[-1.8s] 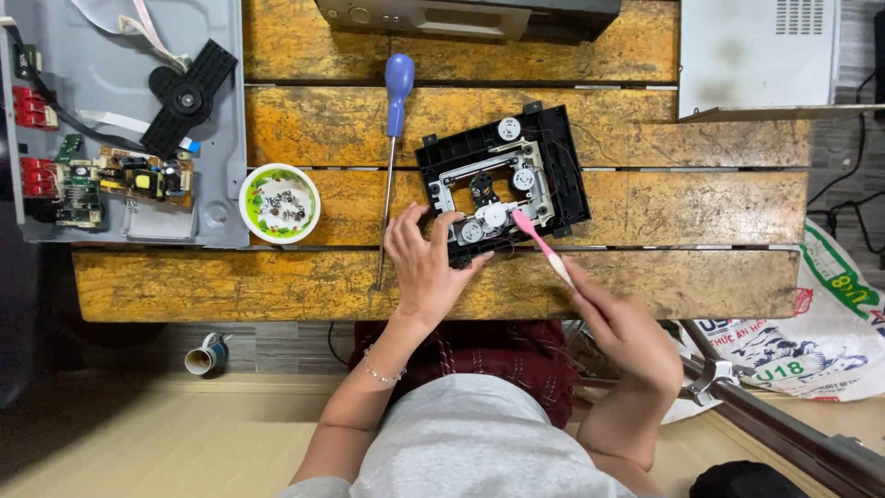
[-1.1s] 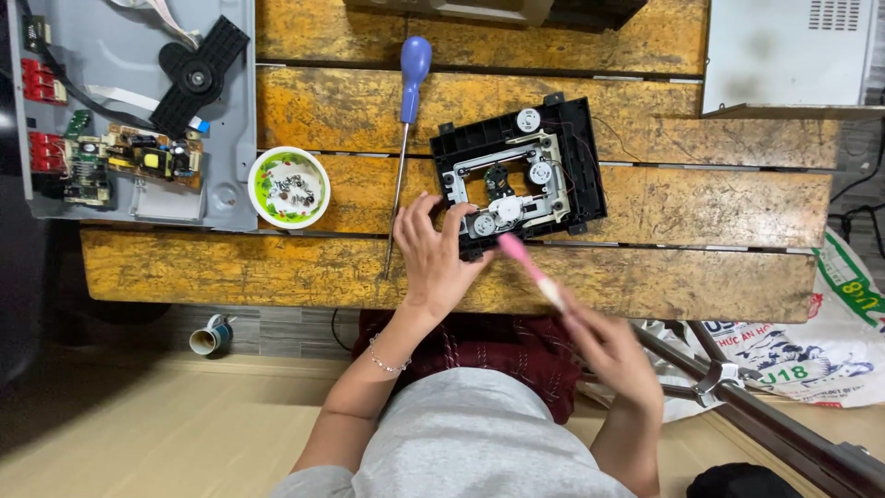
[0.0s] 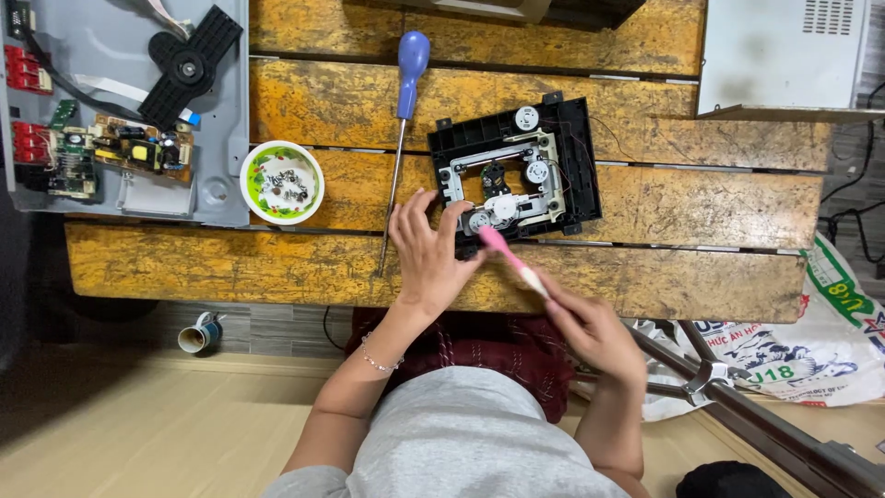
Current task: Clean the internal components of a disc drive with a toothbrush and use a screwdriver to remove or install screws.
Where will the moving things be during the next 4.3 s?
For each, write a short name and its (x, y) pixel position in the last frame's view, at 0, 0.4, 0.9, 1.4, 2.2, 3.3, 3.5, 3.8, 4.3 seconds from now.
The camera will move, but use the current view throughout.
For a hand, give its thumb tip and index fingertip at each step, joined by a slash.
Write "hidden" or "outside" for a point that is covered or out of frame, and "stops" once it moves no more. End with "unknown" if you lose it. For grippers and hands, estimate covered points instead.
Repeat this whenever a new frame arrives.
pink and white toothbrush: (527, 275) (530, 273) (499, 263) (490, 245) (470, 217) (567, 266) (670, 185) (650, 160) (644, 161)
left hand: (487, 249)/(467, 208) (483, 249)/(465, 207) (484, 255)/(469, 205) (494, 253)/(470, 198) (489, 250)/(449, 197) (493, 250)/(446, 193) (498, 246)/(438, 182) (498, 241)/(429, 180) (420, 215)/(385, 198)
right hand: (566, 313)/(551, 282) (560, 309)/(546, 288) (531, 296)/(513, 274) (527, 279)/(504, 250) (495, 261)/(484, 218) (599, 303)/(589, 292) (665, 223)/(685, 189) (651, 203)/(682, 166) (659, 198)/(672, 182)

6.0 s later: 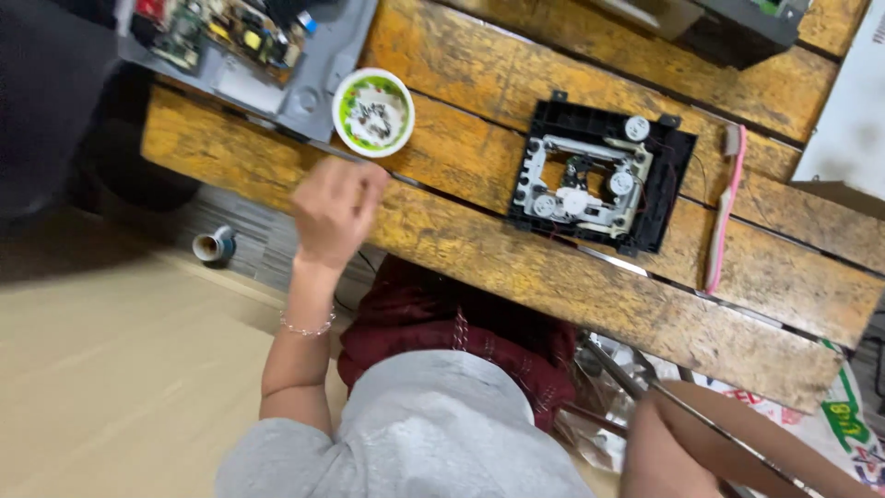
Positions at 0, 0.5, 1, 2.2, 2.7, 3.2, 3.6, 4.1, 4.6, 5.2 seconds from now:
blue-handled screwdriver: hidden hidden (771, 349) (709, 165) (643, 107) (734, 206) (814, 417) (852, 441) (845, 423) (851, 432)
black disc drive mechanism: (602, 176) (602, 176) (602, 176) (630, 224) (596, 179) (577, 181) stops
black disc clamp bracket: outside outside outside outside outside outside outside outside outside (427, 73)
left hand: (379, 178)/(378, 179) (365, 125)/(362, 119) (352, 131)/(372, 110) (407, 163)/(409, 167) (426, 199)/(432, 192) (374, 111)/(370, 99) (335, 16)/outside outside outside (433, 60)/(446, 42)

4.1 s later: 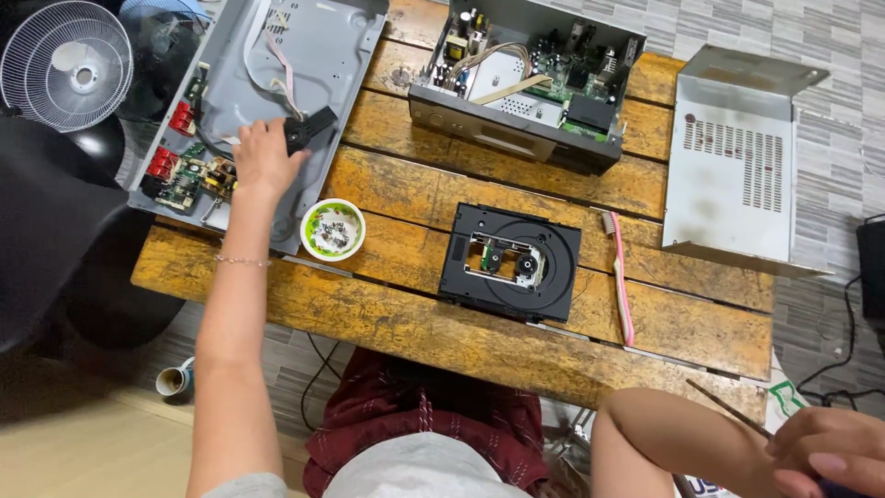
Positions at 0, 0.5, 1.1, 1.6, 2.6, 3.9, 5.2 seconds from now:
blue-handled screwdriver: (767, 434) (784, 438) (801, 453) (790, 449) (789, 445) (790, 445) (779, 464)
black disc clamp bracket: (299, 133) (310, 119) (394, 193) (404, 213) (510, 259) (529, 259) (525, 259)
left hand: (307, 151)/(282, 126) (310, 118)/(310, 120) (394, 186)/(403, 175) (376, 186)/(412, 175) (524, 301)/(517, 243) (549, 275)/(529, 230) (541, 283)/(526, 235)
right hand: (778, 472)/(824, 453) (832, 486)/(838, 470) outside outside/(868, 494) (802, 492)/(846, 466) (786, 488)/(833, 461) outside

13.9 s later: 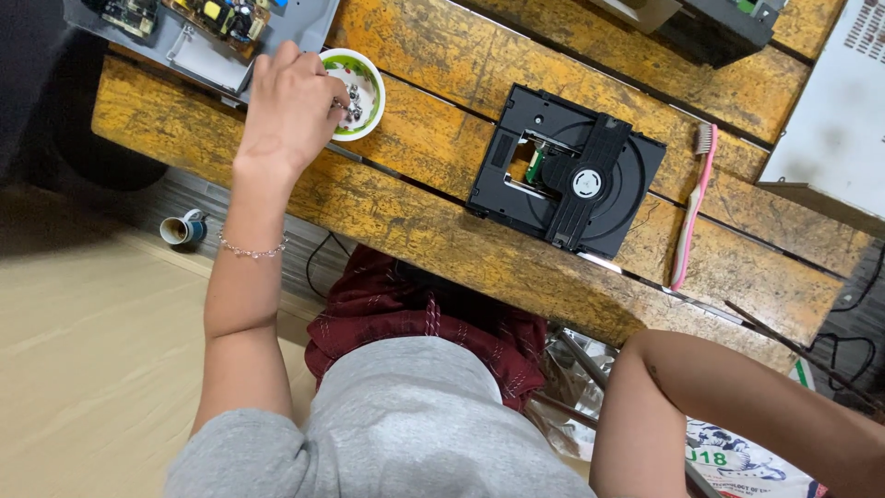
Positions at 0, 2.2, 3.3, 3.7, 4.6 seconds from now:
blue-handled screwdriver: hidden (845, 369) (846, 350) (857, 339) outside
left hand: (344, 120)/(342, 101) (587, 124)/(587, 115) (591, 126)/(590, 116) (592, 126)/(594, 113) (583, 153)/(583, 127)

